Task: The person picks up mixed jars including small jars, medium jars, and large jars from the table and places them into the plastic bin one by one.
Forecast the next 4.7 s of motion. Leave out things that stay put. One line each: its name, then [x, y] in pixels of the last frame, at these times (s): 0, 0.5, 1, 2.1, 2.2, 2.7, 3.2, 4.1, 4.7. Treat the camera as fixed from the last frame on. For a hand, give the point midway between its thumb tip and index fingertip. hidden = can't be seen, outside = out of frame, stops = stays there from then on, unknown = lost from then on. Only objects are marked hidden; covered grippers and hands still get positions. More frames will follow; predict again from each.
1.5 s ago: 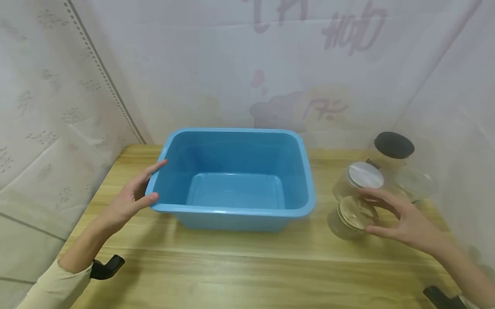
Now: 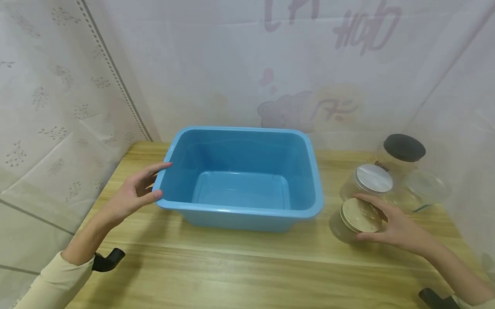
clear jar with gold lid: [355, 220] [358, 214] [359, 204] [358, 198] [359, 197] [359, 195] [365, 185] [366, 168] [364, 156]
right hand: [366, 217] [371, 209] [372, 200] [372, 194] [373, 194] [371, 192] [379, 181] [377, 163] [374, 152]

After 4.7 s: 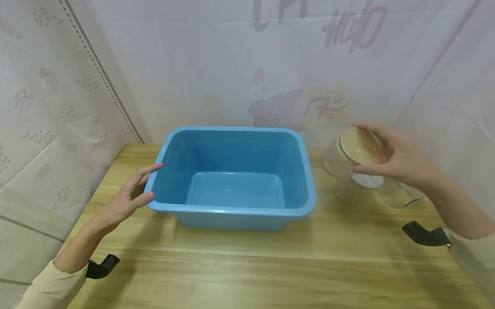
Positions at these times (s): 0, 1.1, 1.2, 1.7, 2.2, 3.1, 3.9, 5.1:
clear jar with gold lid: [355, 153] [340, 143] [339, 143] [330, 142] [307, 141] [285, 145] [254, 149] [223, 167]
right hand: [365, 149] [351, 138] [350, 137] [341, 136] [318, 137] [289, 142] [254, 152] [225, 168]

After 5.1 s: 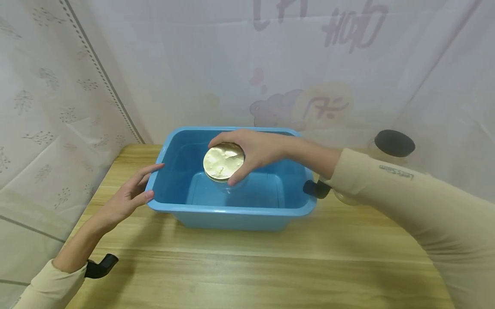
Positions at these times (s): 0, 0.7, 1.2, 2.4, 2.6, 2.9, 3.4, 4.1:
clear jar with gold lid: [224, 167] [218, 171] [217, 173] [208, 181] [208, 183] [207, 185] [202, 190] [200, 196]
right hand: [226, 168] [220, 171] [219, 174] [211, 181] [211, 183] [210, 186] [205, 191] [198, 189]

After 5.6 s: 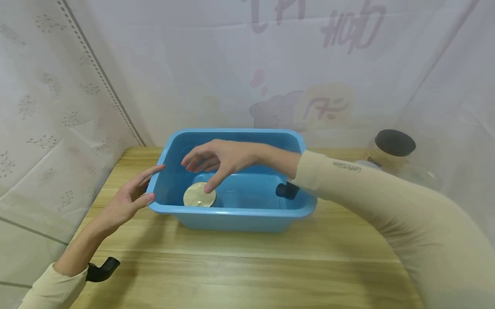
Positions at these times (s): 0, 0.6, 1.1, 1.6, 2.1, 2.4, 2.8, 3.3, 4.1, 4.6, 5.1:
right hand: [201, 177] [215, 165] [234, 152] [258, 144] [306, 132] [328, 132] [345, 138] [352, 145] [375, 149] [377, 159] [381, 163]

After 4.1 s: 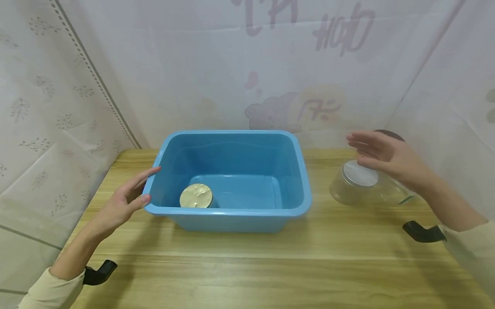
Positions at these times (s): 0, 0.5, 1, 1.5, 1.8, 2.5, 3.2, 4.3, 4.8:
clear jar with silver lid: [353, 182] [353, 182] [353, 182] [353, 182] [353, 182] [354, 181] [354, 181] [353, 174] [352, 170]
right hand: [367, 150] [369, 159] [373, 163] [373, 167] [369, 172] [367, 173] [368, 173] [368, 163] [367, 159]

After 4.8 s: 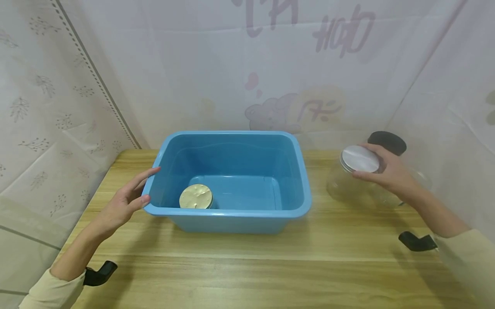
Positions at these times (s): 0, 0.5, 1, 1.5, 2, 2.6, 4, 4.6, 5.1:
clear jar with silver lid: [353, 171] [352, 168] [350, 163] [350, 158] [351, 153] [350, 150] [347, 139] [342, 135] [338, 132]
right hand: [367, 160] [367, 155] [363, 151] [365, 146] [364, 141] [363, 139] [360, 128] [355, 125] [350, 122]

